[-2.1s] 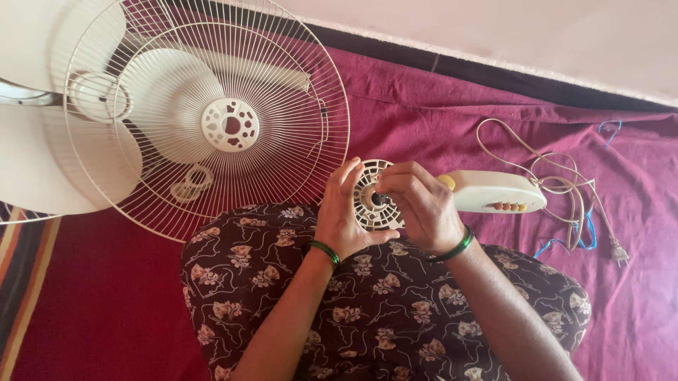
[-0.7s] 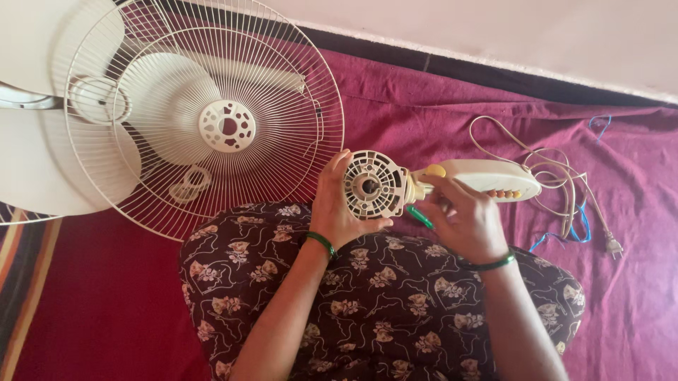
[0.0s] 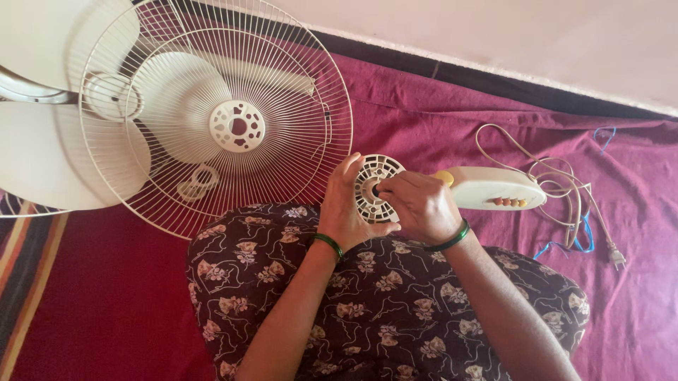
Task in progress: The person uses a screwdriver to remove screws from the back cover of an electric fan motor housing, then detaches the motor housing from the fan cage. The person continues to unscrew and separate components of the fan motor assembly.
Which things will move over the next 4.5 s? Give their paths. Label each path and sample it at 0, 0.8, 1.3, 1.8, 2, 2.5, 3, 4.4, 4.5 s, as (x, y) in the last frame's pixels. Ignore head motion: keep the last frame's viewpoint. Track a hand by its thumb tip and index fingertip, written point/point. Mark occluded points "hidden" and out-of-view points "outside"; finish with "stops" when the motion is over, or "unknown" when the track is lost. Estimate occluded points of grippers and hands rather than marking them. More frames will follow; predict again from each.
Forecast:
cream fan motor with control body: (442, 189) (441, 186) (443, 186) (442, 193) (444, 198) (451, 199) (453, 195) (474, 203) (475, 207)
wire fan grille with perforated hub: (237, 126) (237, 126) (237, 126) (237, 126) (237, 126) (237, 129) (258, 66) (390, 177) (389, 183)
left hand: (396, 228)/(361, 157) (394, 224)/(358, 156) (387, 218)/(356, 150) (316, 204)/(279, 154) (241, 158)/(192, 139) (137, 192)/(119, 186) (90, 93)/(52, 32) (234, 209)/(218, 163) (239, 209)/(227, 161)
right hand: (384, 192)/(383, 186) (381, 189)/(380, 183) (369, 200)/(378, 159) (371, 195)/(378, 163) (372, 200)/(377, 169) (374, 200)/(379, 171) (372, 199)/(380, 162) (477, 184)/(444, 152) (473, 183)/(441, 152)

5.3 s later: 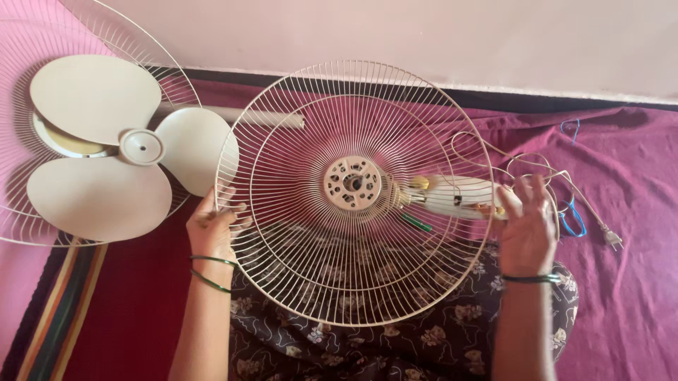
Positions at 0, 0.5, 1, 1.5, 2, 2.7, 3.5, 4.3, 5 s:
cream fan motor with control body: (426, 195) (426, 195) (426, 195) (426, 195) (426, 195) (434, 190) (416, 176) (408, 175) (408, 175)
wire fan grille with perforated hub: (353, 183) (353, 182) (351, 182) (362, 172) (371, 169) (372, 161) (357, 190) (351, 198) (354, 197)
left hand: (234, 216)/(221, 181) (238, 219)/(221, 181) (321, 238)/(292, 184) (343, 242)/(314, 169) (345, 228)/(333, 162) (263, 160)/(265, 151) (265, 176)/(274, 162) (238, 202)/(233, 163) (261, 177)/(240, 135)
right hand: (540, 203)/(530, 176) (480, 170)/(487, 119) (464, 170)/(478, 120) (413, 189)/(429, 156) (402, 198)/(422, 160) (378, 195)/(388, 153) (367, 219)/(369, 178) (403, 198)/(410, 160) (463, 193)/(464, 161)

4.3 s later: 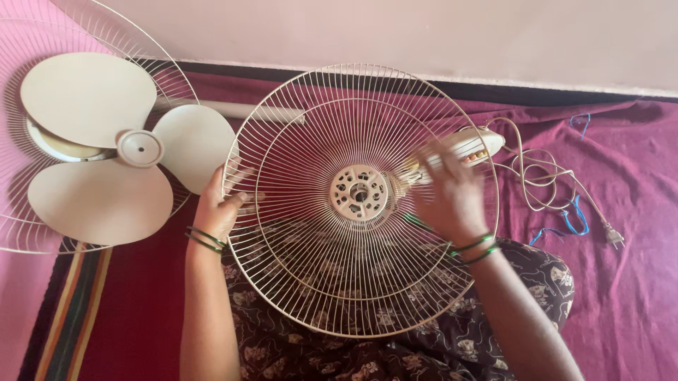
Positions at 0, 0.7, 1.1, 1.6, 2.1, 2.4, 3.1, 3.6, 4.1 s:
left hand: (242, 196)/(236, 156) (265, 170)/(243, 126) (353, 194)/(366, 182) (356, 197)/(363, 190) (358, 189)/(370, 190) (358, 191)/(371, 191) (360, 190)/(371, 188) (361, 191)/(371, 189) (359, 197)/(371, 175)
right hand: (412, 192)/(419, 153) (471, 187)/(474, 155) (472, 184)/(475, 151) (465, 157)/(460, 129) (449, 139)/(454, 112) (453, 142)/(469, 106) (479, 174)/(481, 148) (474, 164)/(477, 138) (394, 220)/(378, 197)

